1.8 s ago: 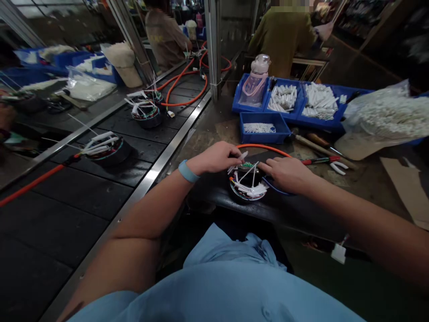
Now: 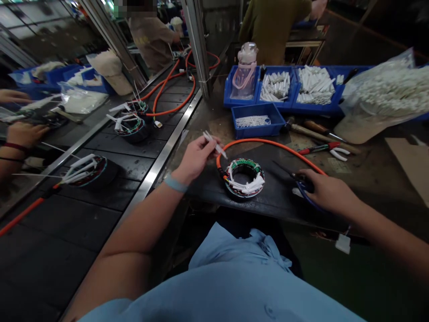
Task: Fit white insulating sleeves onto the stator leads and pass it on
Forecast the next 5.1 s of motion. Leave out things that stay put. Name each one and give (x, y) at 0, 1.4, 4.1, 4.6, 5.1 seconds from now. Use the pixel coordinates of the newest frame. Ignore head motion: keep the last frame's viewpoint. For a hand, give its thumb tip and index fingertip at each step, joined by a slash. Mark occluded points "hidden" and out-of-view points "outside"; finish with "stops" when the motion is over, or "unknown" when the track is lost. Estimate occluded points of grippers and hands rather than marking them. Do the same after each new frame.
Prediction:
stator with white sleeved leads: (244, 180) (244, 180) (188, 149) (235, 167) (244, 170)
orange power cable: (271, 142) (378, 81) (238, 195) (261, 229) (252, 208)
blue-handled long-nose pliers: (300, 183) (284, 177) stops
left hand: (219, 137)/(222, 139) (291, 230)/(299, 202) (150, 157)/(166, 135) (196, 150)/(218, 170) (216, 154)/(230, 164)

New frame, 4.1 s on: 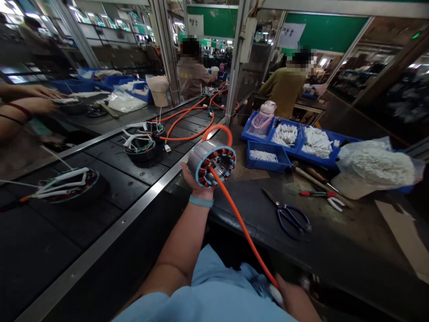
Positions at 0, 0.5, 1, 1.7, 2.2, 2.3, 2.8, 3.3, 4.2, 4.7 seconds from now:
stator with white sleeved leads: (212, 165) (250, 189) (254, 195) (260, 193) (257, 194) (257, 194) (257, 194) (257, 194) (260, 194) (236, 170)
orange power cable: (240, 219) (270, 247) (253, 235) (272, 245) (275, 257) (275, 257) (275, 257) (275, 257) (275, 254) (256, 233)
red and green marker pen: (317, 194) (317, 194) (317, 194) (320, 195) (307, 230) (298, 225) (277, 185) (316, 222) (316, 219) (302, 192)
red marker cap: (305, 193) (305, 193) (305, 193) (312, 195) (275, 231) (268, 229) (249, 216) (255, 219) (307, 199) (297, 199)
left hand: (182, 162)/(201, 149) (222, 167)/(237, 188) (233, 175)/(244, 187) (270, 204)/(267, 199) (290, 242)/(274, 231) (282, 238)/(270, 234) (257, 220)/(257, 224) (261, 223)/(265, 221) (269, 213)/(268, 195) (241, 185)/(238, 170)

